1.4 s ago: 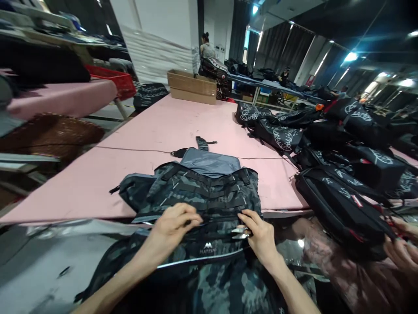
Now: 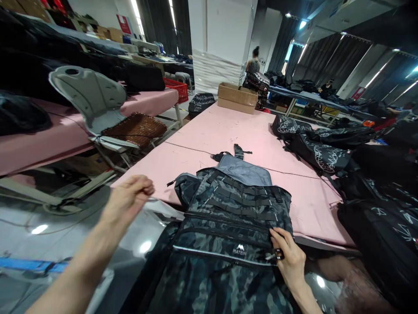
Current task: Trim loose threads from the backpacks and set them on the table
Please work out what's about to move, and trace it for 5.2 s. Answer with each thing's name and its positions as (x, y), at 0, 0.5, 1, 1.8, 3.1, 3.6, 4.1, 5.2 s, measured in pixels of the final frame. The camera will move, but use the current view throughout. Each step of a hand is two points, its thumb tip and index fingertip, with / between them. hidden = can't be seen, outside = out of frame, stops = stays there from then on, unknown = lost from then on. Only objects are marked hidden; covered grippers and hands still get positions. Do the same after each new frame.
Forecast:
camouflage backpack: (232, 244) (219, 235) (217, 235) (236, 252) (238, 257) (233, 253) stops
small thread snips: (277, 255) (266, 246) (261, 245) (283, 264) (285, 266) (260, 232) (253, 226) (241, 222)
right hand: (277, 241)/(270, 231) (265, 235)/(258, 225) (261, 233)/(257, 226) (283, 251)/(274, 240) (286, 255)/(277, 244) (262, 232)/(253, 224) (246, 225)/(246, 222) (232, 221)/(231, 225)

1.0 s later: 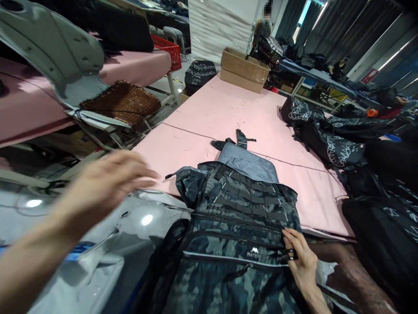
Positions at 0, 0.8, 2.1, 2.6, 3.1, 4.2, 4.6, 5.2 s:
camouflage backpack: (238, 240) (268, 267) (263, 263) (263, 266) (260, 264) (262, 266) (257, 259) (254, 254)
small thread snips: (289, 255) (309, 272) (310, 273) (289, 243) (280, 235) (268, 231) (277, 231) (277, 233)
right hand: (288, 242)/(282, 233) (308, 259)/(300, 247) (311, 262)/(302, 250) (291, 243)/(282, 233) (274, 235)/(272, 230) (259, 230)/(257, 233) (267, 229)/(265, 227) (268, 233)/(266, 229)

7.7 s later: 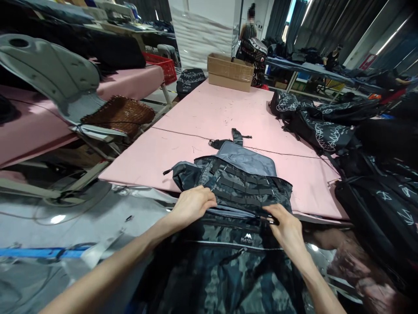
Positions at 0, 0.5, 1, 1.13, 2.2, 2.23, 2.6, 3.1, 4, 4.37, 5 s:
camouflage backpack: (229, 229) (230, 225) (228, 226) (229, 226) (235, 232) (232, 232) (227, 230) (200, 232) (199, 235) (192, 237) (203, 244)
small thread snips: (269, 220) (235, 203) (235, 197) (235, 197) (272, 224) (272, 224) (271, 221) (217, 208) hidden hidden (167, 258)
left hand: (214, 201)/(213, 205) (217, 193)/(211, 201) (216, 197)/(213, 202) (216, 196)/(212, 201) (231, 201)/(231, 208) (218, 196)/(219, 204) unknown
right hand: (271, 220)/(261, 211) (233, 203)/(229, 201) (229, 200)/(230, 203) (229, 200)/(230, 204) (276, 221)/(266, 213) (276, 221)/(265, 214) (268, 218)/(262, 214) (207, 211)/(212, 205) (168, 219)/(175, 217) (173, 214)/(179, 213) (171, 252)/(158, 258)

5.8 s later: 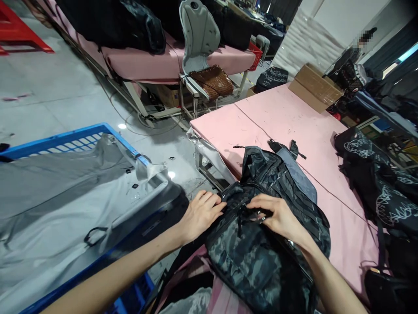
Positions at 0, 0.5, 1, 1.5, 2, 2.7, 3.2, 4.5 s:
camouflage backpack: (268, 229) (265, 225) (266, 226) (264, 233) (320, 256) (393, 299) (363, 211) (348, 209)
small thread snips: (260, 215) (262, 204) (263, 194) (264, 184) outside outside (396, 158) (371, 164)
left hand: (220, 209)/(223, 206) (218, 207)/(217, 211) (209, 200)/(209, 205) (197, 224)/(207, 210) (278, 203)/(262, 206) (367, 210)/(335, 208) (338, 141)/(320, 139) (299, 215)/(296, 219)
right hand: (253, 215)/(244, 208) (230, 201)/(232, 198) (231, 200)/(232, 200) (258, 188)/(256, 184) outside/(416, 241) outside (397, 161)/(386, 160) (373, 166)/(367, 164)

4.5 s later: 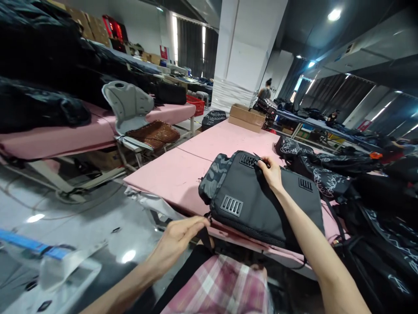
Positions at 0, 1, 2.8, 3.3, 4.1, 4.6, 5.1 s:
camouflage backpack: (261, 199) (288, 189) (253, 191) (265, 197) (256, 191) (262, 194) (261, 194)
small thread snips: (260, 160) (259, 179) (335, 254) (318, 247) (333, 204) (359, 222) (322, 214)
left hand: (205, 223)/(211, 229) (230, 171)/(235, 172) (224, 178)/(225, 178) unknown
right hand: (260, 162)/(260, 161) (261, 180)/(258, 181) (327, 243)/(318, 242) (321, 245)/(316, 246) (326, 205)/(322, 208) (355, 221)/(356, 216) (326, 220)/(325, 217)

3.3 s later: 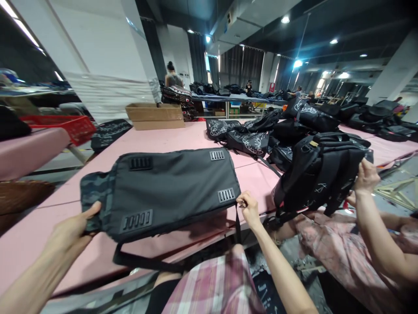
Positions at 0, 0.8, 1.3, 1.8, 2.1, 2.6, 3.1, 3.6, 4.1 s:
camouflage backpack: (170, 196) (107, 211) (123, 207) (118, 210) (108, 213) (114, 258) (132, 246) (102, 180) (126, 256)
small thread snips: (240, 202) (222, 165) (242, 167) (220, 178) (223, 184) (215, 205) (202, 188) (242, 197) (227, 215)
right hand: (242, 199)/(239, 204) (215, 169)/(216, 174) (237, 169)/(241, 164) (224, 181)/(224, 179) (228, 182)/(228, 184) (208, 208)/(210, 203) (198, 187)/(201, 188) (247, 183)/(238, 184) (218, 214)/(224, 219)

